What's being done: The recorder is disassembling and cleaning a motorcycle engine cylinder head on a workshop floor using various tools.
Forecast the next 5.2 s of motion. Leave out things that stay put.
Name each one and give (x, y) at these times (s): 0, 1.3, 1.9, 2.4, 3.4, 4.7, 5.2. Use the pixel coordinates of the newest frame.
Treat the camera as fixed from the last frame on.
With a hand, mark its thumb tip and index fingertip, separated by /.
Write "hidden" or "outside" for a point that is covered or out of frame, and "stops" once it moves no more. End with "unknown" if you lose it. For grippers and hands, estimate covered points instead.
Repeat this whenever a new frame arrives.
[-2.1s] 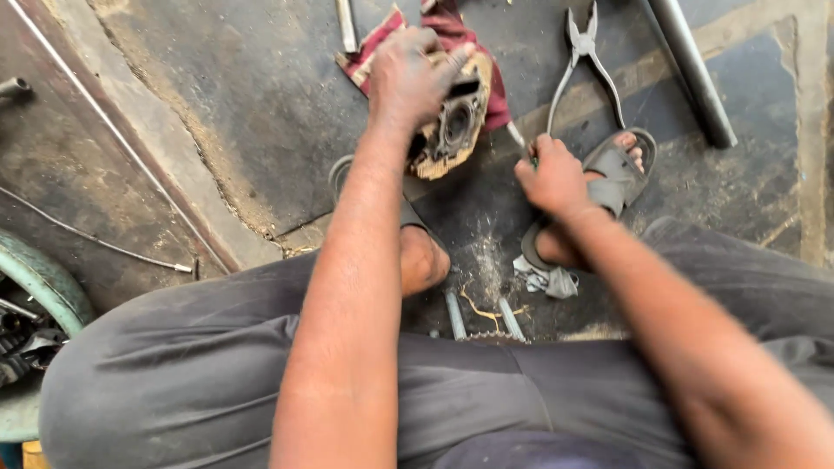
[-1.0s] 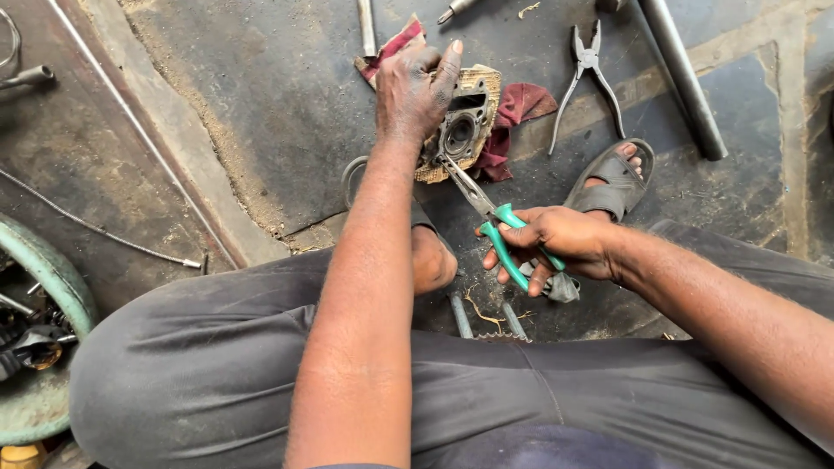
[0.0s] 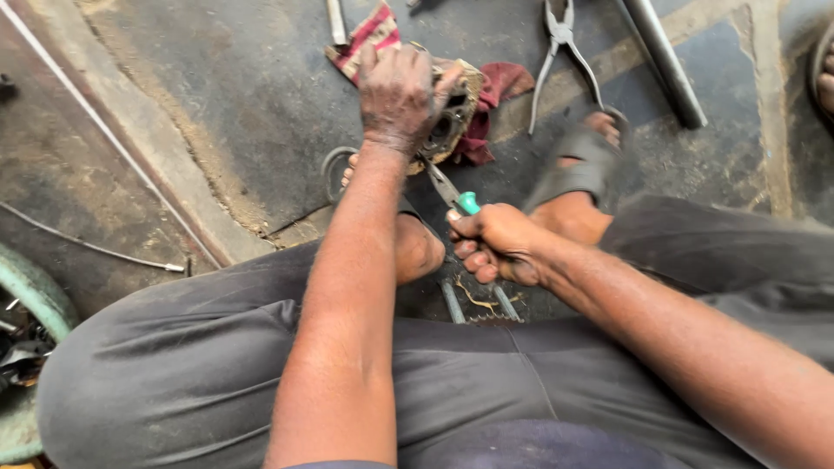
motorcycle cylinder head: (446, 111) (451, 121) (449, 111) (435, 83) (405, 89) (414, 114) (439, 103)
green-handled needle-nose pliers: (460, 202) (501, 281) (528, 239) (489, 182) (538, 112) stops
steel combination pliers: (562, 44) (562, 44) (562, 44) (562, 44) (580, 53) outside (524, 171)
left hand: (461, 68)/(424, 69) (464, 65)/(434, 64) (460, 33)/(429, 48) outside/(394, 15) (382, 15)/(372, 47) (416, 86)/(368, 79) (406, 65)/(374, 22)
right hand: (451, 215)/(461, 235) (502, 252)/(511, 264) (536, 266)/(523, 273) (495, 194)/(478, 198) (559, 93)/(606, 59) outside (501, 166)/(502, 169)

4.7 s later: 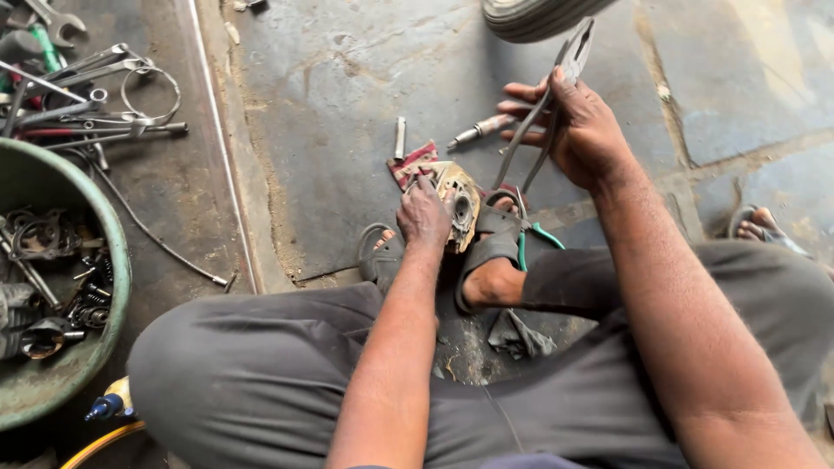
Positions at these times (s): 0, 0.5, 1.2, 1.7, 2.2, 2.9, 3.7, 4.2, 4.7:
motorcycle cylinder head: (450, 205) (467, 203) (469, 199) (466, 190) (464, 190) (471, 198) (449, 192) stops
steel combination pliers: (558, 86) (523, 247) (498, 231) (494, 225) (495, 223) (521, 187) (531, 180) (752, 224) outside
left hand: (453, 189)/(422, 181) (447, 178)/(432, 150) (451, 174)/(435, 151) (455, 174)/(435, 148) (450, 175)/(430, 151) (453, 160)/(435, 144) (194, 107)/(196, 112) outside (350, 98)/(320, 69)
right hand: (556, 73)/(538, 90) (506, 247)/(507, 249) (503, 268)/(518, 230) (486, 257)/(514, 253) (492, 261)/(510, 254) (529, 256)/(512, 221) (540, 243)/(498, 182) unknown

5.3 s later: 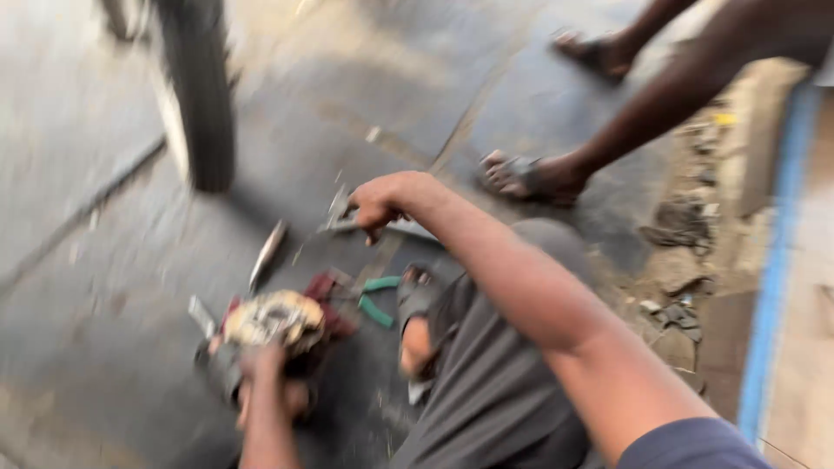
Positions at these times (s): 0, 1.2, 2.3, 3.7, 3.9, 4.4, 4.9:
motorcycle cylinder head: (274, 323) (263, 380) (264, 359) (267, 373) (269, 375) (266, 378) (267, 385)
steel combination pliers: (341, 219) (353, 281) (361, 289) (314, 282) (320, 311) (272, 281) (259, 302)
left hand: (281, 330)/(249, 342) (270, 393)/(269, 387) (271, 403)/(267, 372) (247, 402)/(224, 385) (240, 397)/(228, 382) (240, 393)/(231, 389) (233, 399)/(226, 393)
right hand: (373, 242)/(356, 216) (307, 370)/(316, 362) (371, 317)/(384, 288) (311, 281)/(309, 265) (315, 307)/(319, 310) (285, 277)/(295, 265) (266, 303)/(273, 291)

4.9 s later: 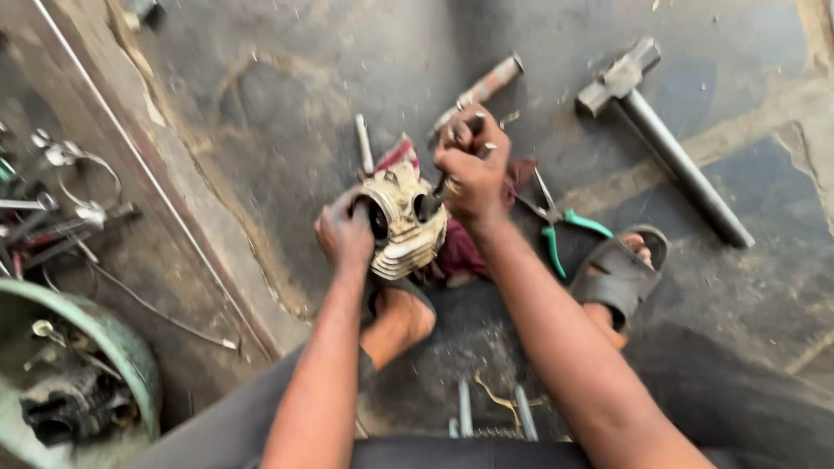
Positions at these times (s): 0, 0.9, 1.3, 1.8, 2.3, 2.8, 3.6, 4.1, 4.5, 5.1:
motorcycle cylinder head: (401, 219) (394, 219) (393, 225) (393, 233) (397, 229) (404, 186) (425, 217) (429, 212) (423, 202) (413, 237)
steel combination pliers: (453, 167) (466, 137) (464, 149) (459, 152) (443, 167) (579, 157) (600, 173) stops
left hand: (361, 194)/(357, 181) (355, 203)/(351, 188) (352, 209)/(349, 192) (355, 208)/(351, 193) (355, 211)/(352, 196) (360, 178)/(346, 155) (435, 210)/(390, 175) (435, 207)/(391, 194) (437, 205)/(388, 187) (410, 197)/(359, 182)
right hand: (454, 137)/(472, 129) (465, 136)/(481, 130) (460, 162)/(478, 145) (467, 179)/(490, 156) (449, 189)/(470, 166) (623, 102)/(626, 107) (449, 211)/(456, 206) (438, 220)/(445, 218) (443, 214)/(443, 212) (527, 181)/(525, 195)

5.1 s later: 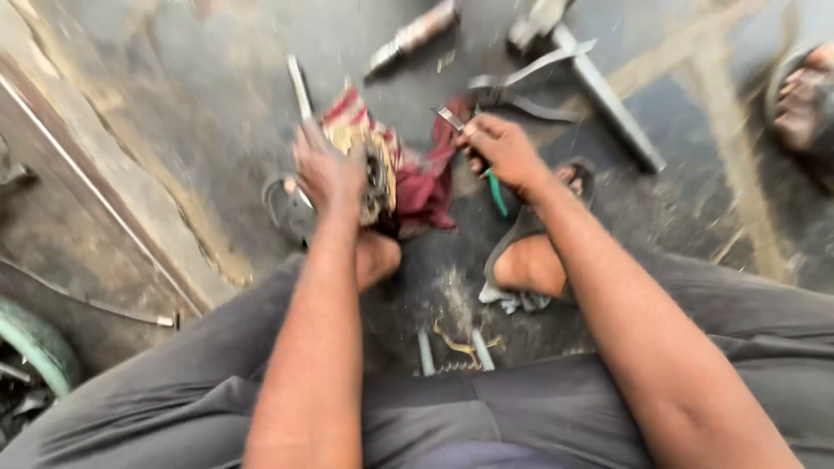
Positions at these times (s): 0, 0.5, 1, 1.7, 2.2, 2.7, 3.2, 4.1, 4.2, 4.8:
motorcycle cylinder head: (362, 169) (363, 207) (363, 207) (363, 207) (363, 207) (363, 207) (363, 207) (353, 92) (349, 83) (346, 120)
engine valve: (452, 121) (551, 152) (583, 279) (589, 313) (588, 303) (589, 293) (566, 298) outside outside hidden
small metal valve guide: hidden (491, 55) (583, 376) (560, 410) (564, 399) (575, 402) (591, 387) outside outside hidden
left hand: (359, 131)/(307, 109) (458, 84)/(468, 77) (575, 403)/(597, 355) (558, 429)/(569, 399) (552, 403)/(550, 395) (581, 417)/(545, 403) (594, 387)/(567, 368) (404, 118)/(400, 101) (424, 121)/(421, 104) (392, 130)/(364, 116)
right hand: (471, 113)/(468, 128) (594, 185)/(578, 204) (619, 350)/(583, 341) (616, 368)/(594, 343) (613, 359)/(610, 331) (608, 353)/(595, 327) (583, 360)/(576, 339) outside outside (807, 318)/(816, 316)

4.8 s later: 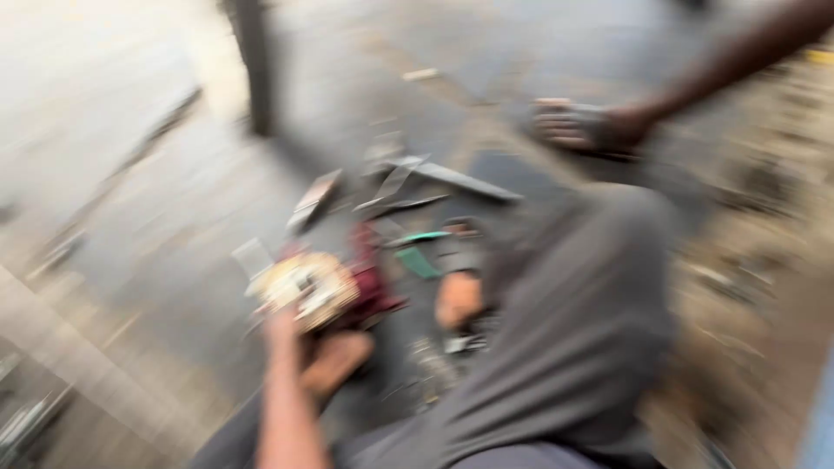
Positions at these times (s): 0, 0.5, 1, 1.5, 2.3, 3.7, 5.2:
motorcycle cylinder head: (304, 289) (200, 349) outside (262, 465) outside (348, 292) (333, 303)
green-handled needle-nose pliers: (407, 248) (407, 248) (407, 248) (407, 248) (407, 248) (464, 247) (391, 292)
left hand: (340, 280)/(319, 281) (182, 376)/(145, 348) outside outside unknown
right hand: (734, 241)/(743, 235) (409, 255)/(396, 200) outside/(171, 391) (341, 367)/(257, 401) (383, 379)/(323, 413) (482, 274)/(480, 262) (417, 313)/(428, 314)

